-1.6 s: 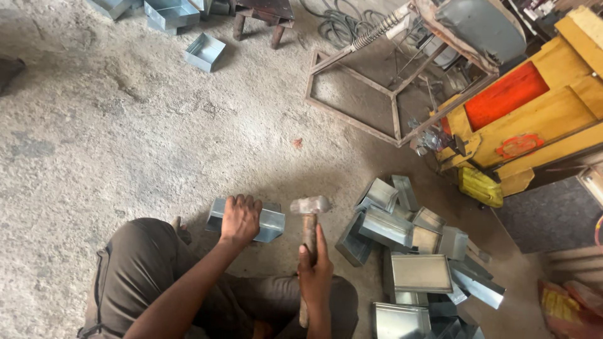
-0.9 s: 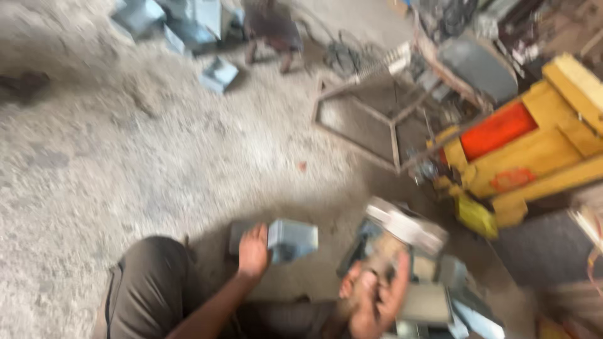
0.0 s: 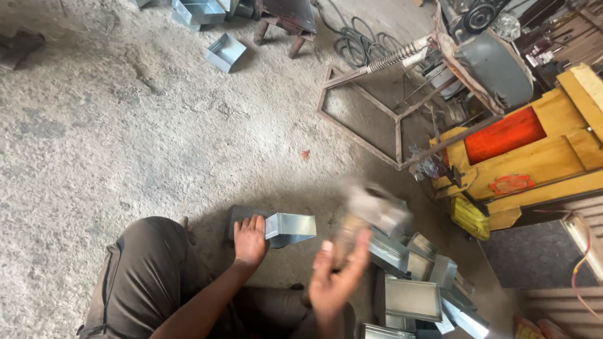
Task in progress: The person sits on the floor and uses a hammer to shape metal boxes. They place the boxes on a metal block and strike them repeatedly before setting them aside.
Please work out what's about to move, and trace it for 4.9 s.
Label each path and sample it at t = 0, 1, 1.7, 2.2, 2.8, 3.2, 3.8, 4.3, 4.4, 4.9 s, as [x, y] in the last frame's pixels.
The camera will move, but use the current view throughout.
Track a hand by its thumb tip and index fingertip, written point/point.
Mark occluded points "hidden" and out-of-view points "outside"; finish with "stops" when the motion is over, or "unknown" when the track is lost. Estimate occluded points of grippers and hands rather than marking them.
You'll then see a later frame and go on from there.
wooden-handled hammer: [356, 231] [341, 239] [307, 239] [349, 234] [291, 225] [331, 246] [323, 262] [290, 232] [305, 224] [278, 227]
rectangular sheet-metal box: [285, 229] [279, 231] [254, 222] [279, 223] [281, 224] [263, 223] [268, 230] [278, 226] [275, 227] [283, 227]
left hand: [263, 238]/[262, 224] [260, 228]/[263, 216] [260, 218]/[262, 211] [260, 234]/[254, 211] [262, 233]/[256, 211] [266, 223]/[270, 211] [233, 227]/[232, 204] [245, 231]/[242, 217] stops
right hand: [328, 246]/[365, 229] [331, 263]/[349, 238] [299, 259]/[311, 236] [331, 262]/[357, 235] [284, 249]/[297, 224] [318, 267]/[341, 250] [313, 278]/[331, 261] [284, 255]/[302, 232] [293, 248]/[314, 224] [276, 251]/[284, 224]

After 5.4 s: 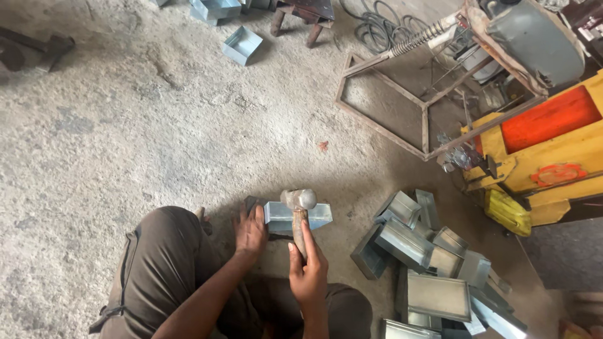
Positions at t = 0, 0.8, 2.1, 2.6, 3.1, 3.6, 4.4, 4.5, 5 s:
wooden-handled hammer: [300, 224] [299, 213] [293, 228] [308, 227] [302, 228] [303, 230] [329, 225] [324, 223] [300, 224]
rectangular sheet-metal box: [295, 217] [293, 215] [286, 211] [265, 205] [267, 199] [267, 201] [271, 206] stops
left hand: [262, 224]/[259, 206] [257, 215]/[258, 195] [251, 217]/[249, 208] [263, 224]/[274, 232] [260, 224]/[261, 238] [258, 224]/[262, 238] [263, 242]/[256, 244] stops
right hand: [293, 243]/[305, 221] [297, 236]/[310, 205] [283, 241]/[299, 220] [297, 242]/[315, 224] [294, 248]/[310, 226] [294, 247]/[312, 225] [316, 242]/[338, 224] [310, 238]/[332, 222] [292, 239]/[307, 218]

